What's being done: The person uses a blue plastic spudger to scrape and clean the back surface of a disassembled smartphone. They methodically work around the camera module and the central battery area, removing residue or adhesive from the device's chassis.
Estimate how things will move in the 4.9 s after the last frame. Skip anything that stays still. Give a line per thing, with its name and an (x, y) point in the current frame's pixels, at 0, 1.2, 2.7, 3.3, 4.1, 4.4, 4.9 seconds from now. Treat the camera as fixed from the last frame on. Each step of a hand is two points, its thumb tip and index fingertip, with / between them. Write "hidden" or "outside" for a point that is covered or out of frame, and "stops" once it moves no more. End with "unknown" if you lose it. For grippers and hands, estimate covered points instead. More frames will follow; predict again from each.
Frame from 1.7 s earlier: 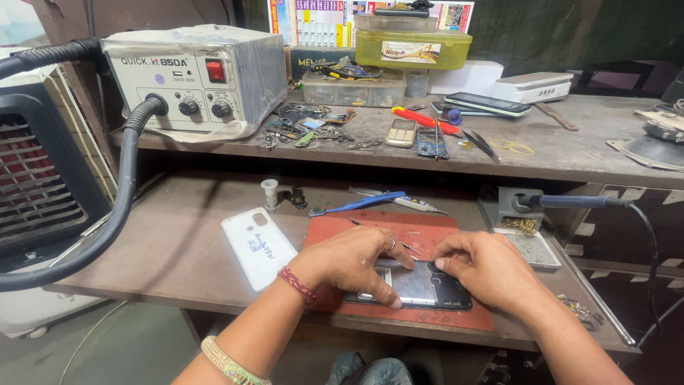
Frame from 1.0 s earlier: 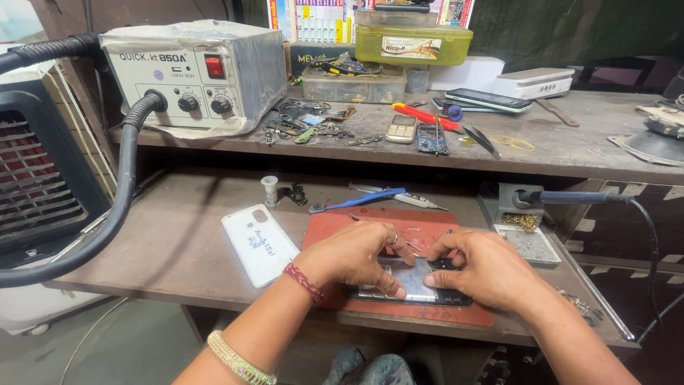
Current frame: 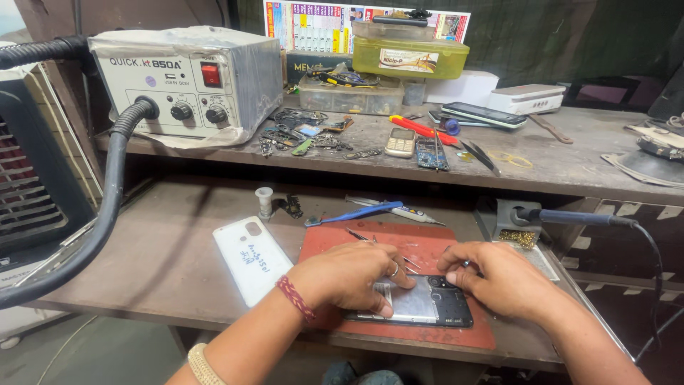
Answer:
left hand: (380, 319)/(409, 285) (359, 246)/(374, 227) (306, 274)/(307, 266) (346, 263)/(342, 261) (354, 264)/(362, 268) (360, 265)/(360, 269) (362, 269)/(364, 261)
right hand: (447, 278)/(441, 264) (446, 257)/(440, 248) (386, 268)/(384, 258) (379, 271)/(374, 263) (380, 282)/(378, 267) stops

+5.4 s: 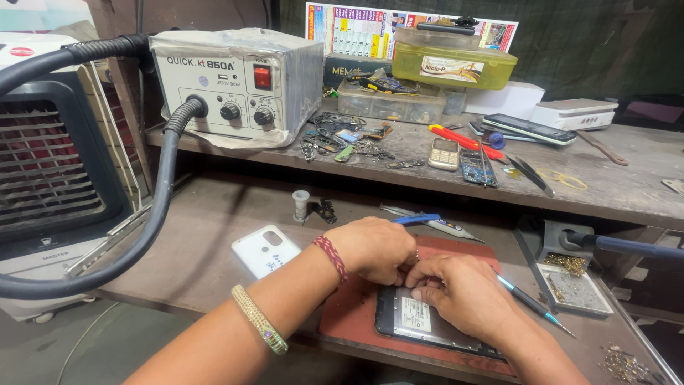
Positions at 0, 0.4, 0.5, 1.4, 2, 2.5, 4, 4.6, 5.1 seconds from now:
left hand: (396, 280)/(400, 274) (394, 281)/(397, 275) (394, 278)/(400, 272) (388, 280)/(393, 278) (390, 279)/(392, 275) (383, 270)/(381, 265) (392, 323)/(398, 285) (398, 323)/(405, 288) (402, 321)/(406, 284)
right hand: (413, 296)/(411, 280) (413, 296)/(411, 280) (413, 295)/(411, 280) (413, 296)/(411, 280) (412, 296)/(411, 279) (413, 294)/(408, 281) (434, 323)/(430, 284) (455, 327)/(447, 283) (463, 323)/(456, 287)

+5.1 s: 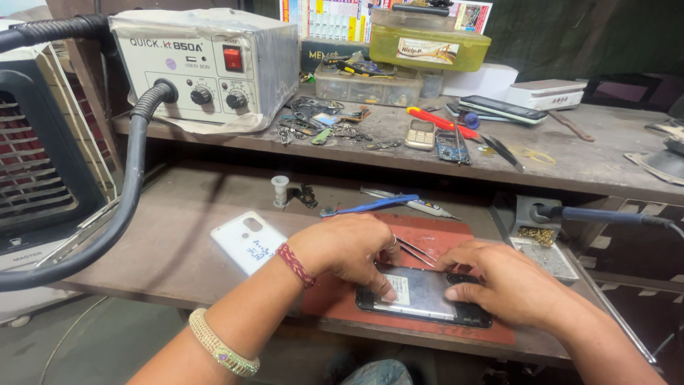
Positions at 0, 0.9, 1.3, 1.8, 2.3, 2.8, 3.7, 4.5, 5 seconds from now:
blue plastic spudger: (372, 206) (372, 206) (372, 206) (373, 200) (368, 209) (398, 230) (437, 278) (432, 282) (438, 267)
left hand: (385, 300)/(388, 265) (407, 305)/(414, 267) (386, 198)/(390, 191) (349, 212)/(350, 211) (333, 208)/(348, 204) (371, 238)/(379, 227) (379, 293)/(381, 262) (373, 295)/(382, 263) (371, 297)/(385, 265)
right hand: (443, 299)/(436, 265) (460, 297)/(454, 272) (435, 238)/(435, 223) (412, 238)/(410, 226) (412, 246)/(411, 230) (418, 243)/(408, 225) (439, 266)/(444, 257) (432, 275)/(434, 270) (426, 268)/(427, 266)

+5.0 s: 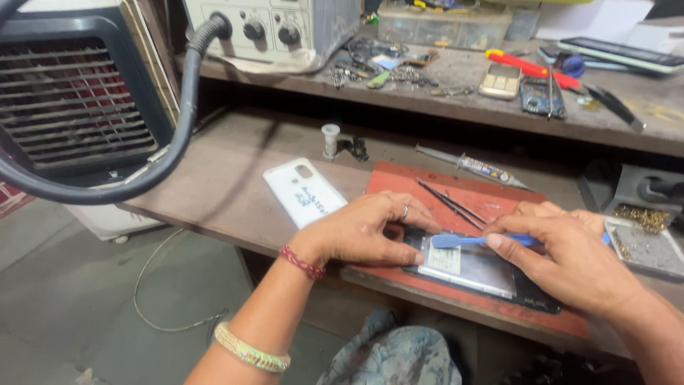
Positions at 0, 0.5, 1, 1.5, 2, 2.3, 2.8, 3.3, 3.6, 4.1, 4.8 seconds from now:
blue plastic spudger: (507, 240) (502, 246) (503, 252) (506, 253) (494, 256) (497, 249) (496, 249) (490, 251) (488, 251) (477, 244) (494, 248)
left hand: (418, 264)/(438, 233) (416, 258)/(435, 232) (415, 254)/(436, 231) stops
right hand: (487, 243)/(489, 240) (491, 247)/(488, 240) (475, 251)/(475, 245) (467, 254)/(474, 251) (464, 262)/(464, 258) (463, 258)/(471, 253) (464, 255)/(465, 254) (455, 259)/(457, 255) (454, 262)/(456, 257) (440, 258)/(447, 250) (456, 258)/(459, 251)

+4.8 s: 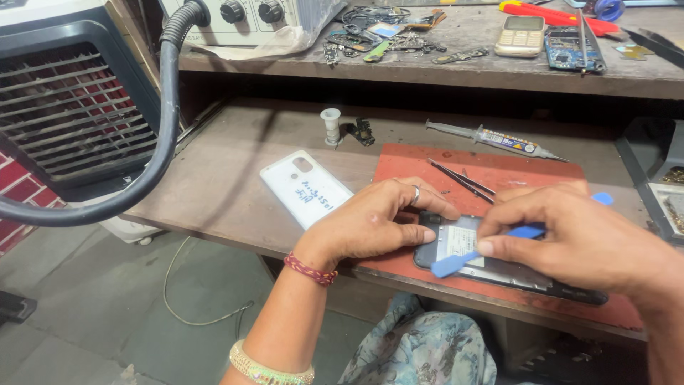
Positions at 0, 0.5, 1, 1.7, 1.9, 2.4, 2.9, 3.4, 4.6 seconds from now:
blue plastic spudger: (519, 233) (506, 223) (506, 224) (506, 221) (507, 218) (508, 216) (510, 221) (517, 204) (511, 208)
left hand: (425, 243)/(451, 215) (417, 231)/(451, 211) (411, 229)/(449, 214) (400, 221)/(451, 209) (399, 220)/(449, 207) (410, 222)/(449, 203) (404, 217)/(452, 204) (412, 220)/(448, 187) (407, 225)/(448, 186)
right hand: (477, 247)/(479, 238) (466, 235)/(469, 227) (465, 236)/(473, 231) (461, 228)/(461, 223) (463, 227)/(469, 222) (463, 221)/(466, 216) (465, 228)/(463, 221) (467, 207)/(476, 206) (460, 210)/(467, 209)

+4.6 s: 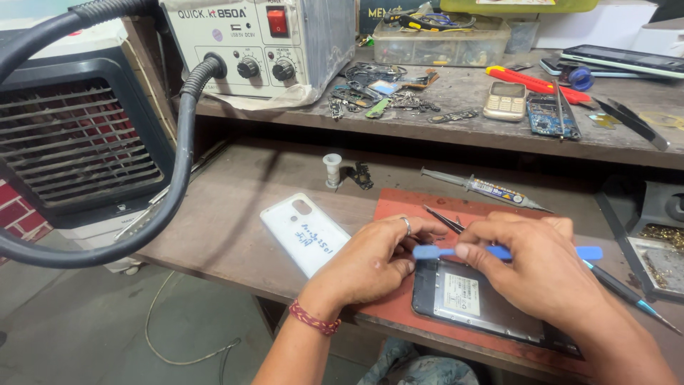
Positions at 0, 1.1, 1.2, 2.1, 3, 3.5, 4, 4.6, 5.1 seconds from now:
blue plastic spudger: (501, 252) (517, 261) (523, 260) (519, 273) (526, 264) (526, 269) (523, 278) (521, 277) (543, 266)
left hand: (404, 266)/(442, 231) (413, 262)/(444, 237) (410, 263)/(442, 238) (418, 264)/(444, 236) (414, 263)/(438, 248) (413, 264)/(437, 254) (426, 272)/(439, 256) (429, 276)/(442, 255) (426, 255)/(440, 245)
right hand: (454, 254)/(461, 252) (471, 260)/(469, 249) (477, 257)/(483, 258) (474, 274)/(480, 270) (477, 263)/(484, 250) (478, 268)/(485, 255) (473, 279)/(479, 268) (475, 280)/(478, 269) (492, 260)/(498, 253)

